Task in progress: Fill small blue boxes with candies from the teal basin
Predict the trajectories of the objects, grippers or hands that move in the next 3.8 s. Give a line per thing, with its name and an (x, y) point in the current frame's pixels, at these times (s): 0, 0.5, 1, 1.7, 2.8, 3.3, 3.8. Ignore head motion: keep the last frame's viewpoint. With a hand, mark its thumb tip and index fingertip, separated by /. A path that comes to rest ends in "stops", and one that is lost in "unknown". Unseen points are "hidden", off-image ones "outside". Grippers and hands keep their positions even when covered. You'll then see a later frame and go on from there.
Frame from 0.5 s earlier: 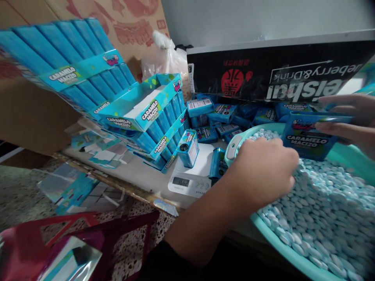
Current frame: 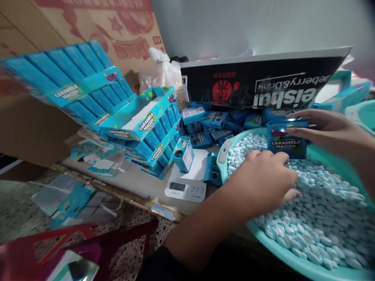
small blue candy box: (183, 154) (183, 151) (250, 148) (224, 144) (186, 153) (186, 153) (190, 146)
left hand: (297, 189)/(287, 182) (191, 156)/(170, 145) (245, 156)/(271, 148) (220, 153)/(228, 135) (174, 215)/(177, 220) (177, 212)/(177, 218) (195, 153)/(185, 140)

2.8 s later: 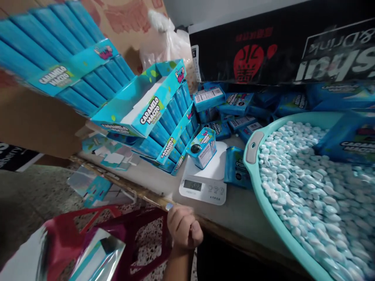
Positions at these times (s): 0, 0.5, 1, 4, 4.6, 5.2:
small blue candy box: (202, 148) (202, 148) (207, 139) (203, 154) (202, 154) (156, 13)
left hand: (192, 219)/(196, 224) (195, 215)/(196, 222) (215, 149)/(202, 133) (171, 192)/(169, 197) (206, 162)/(190, 132) outside

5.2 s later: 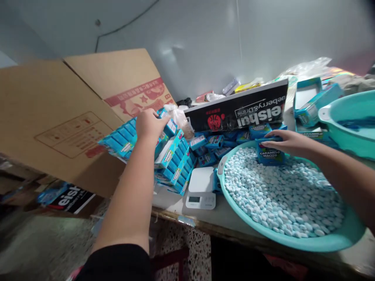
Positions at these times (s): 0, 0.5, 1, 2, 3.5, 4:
small blue candy box: (168, 124) (169, 132) (169, 135) (170, 131) stops
left hand: (169, 118)/(159, 118) (175, 126)/(165, 132) (168, 133)/(163, 131) (179, 138)/(176, 133) (166, 146)/(167, 145) (169, 144)/(167, 145)

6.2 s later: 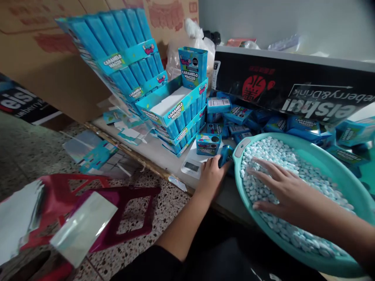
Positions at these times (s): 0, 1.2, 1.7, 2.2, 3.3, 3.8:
small blue candy box: (225, 156) (327, 151) (298, 154) (306, 148) (302, 158) (298, 159)
handful of pale blue candies: hidden hidden hidden hidden (365, 143) (354, 144)
left hand: (222, 170)/(230, 161) (327, 167)/(309, 138) (302, 136)/(283, 142) (315, 160)/(306, 146) (306, 167)/(313, 151) (306, 168)/(314, 152)
right hand: (254, 198)/(247, 169) (280, 183)/(282, 159) (300, 166)/(282, 165) (286, 159)/(269, 163) outside outside

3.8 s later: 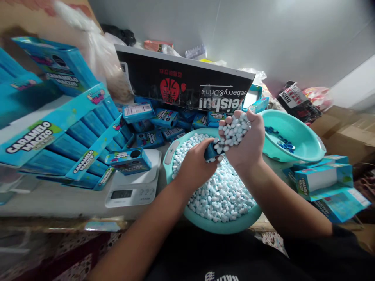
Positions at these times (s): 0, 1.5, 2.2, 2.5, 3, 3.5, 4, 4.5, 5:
small blue candy box: (212, 151) (211, 152) (211, 154) (212, 153) (209, 152) (212, 150) (212, 154) (212, 150) (205, 142)
handful of pale blue candies: (233, 131) (226, 137) (225, 134) hidden hidden hidden hidden hidden hidden
left hand: (219, 156)/(220, 142) (218, 158)/(221, 142) (217, 158)/(221, 144) (220, 159)/(221, 145) (219, 155)/(220, 144) (220, 157)/(216, 143) (221, 159)/(218, 146) (219, 157)/(216, 143) (212, 148)/(203, 135)
right hand: (247, 112)/(239, 116) (240, 119)/(233, 120) (230, 121)/(222, 125) (232, 116)/(222, 119) (220, 119)/(207, 126) (228, 140)/(222, 136) (226, 147)/(219, 154) (240, 141)/(230, 137) (214, 182)/(210, 159)

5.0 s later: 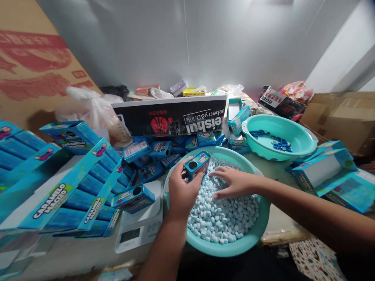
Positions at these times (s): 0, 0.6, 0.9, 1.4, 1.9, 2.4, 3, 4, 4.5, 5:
small blue candy box: (196, 164) (198, 162) (198, 163) (202, 170) (200, 172) (200, 173) (200, 173) (200, 171) (200, 170) (203, 168)
handful of pale blue candies: hidden hidden (218, 178) (219, 158) (209, 158) (207, 161) (206, 161) (212, 149) hidden hidden
left hand: (202, 168)/(194, 158) (203, 167)/(194, 157) (204, 168)/(195, 157) (210, 173)/(204, 161) (208, 174)/(205, 162) (209, 175)/(206, 167) (209, 175)/(206, 167) (208, 175)/(204, 163) stops
right hand: (214, 200)/(207, 177) (211, 201)/(206, 184) (213, 186)/(210, 181) (215, 167)/(210, 164) (210, 170)/(203, 164) (212, 175)/(201, 168) (211, 174)/(201, 168) (204, 158)/(208, 163) (208, 164)/(205, 173) (214, 159)/(209, 161)

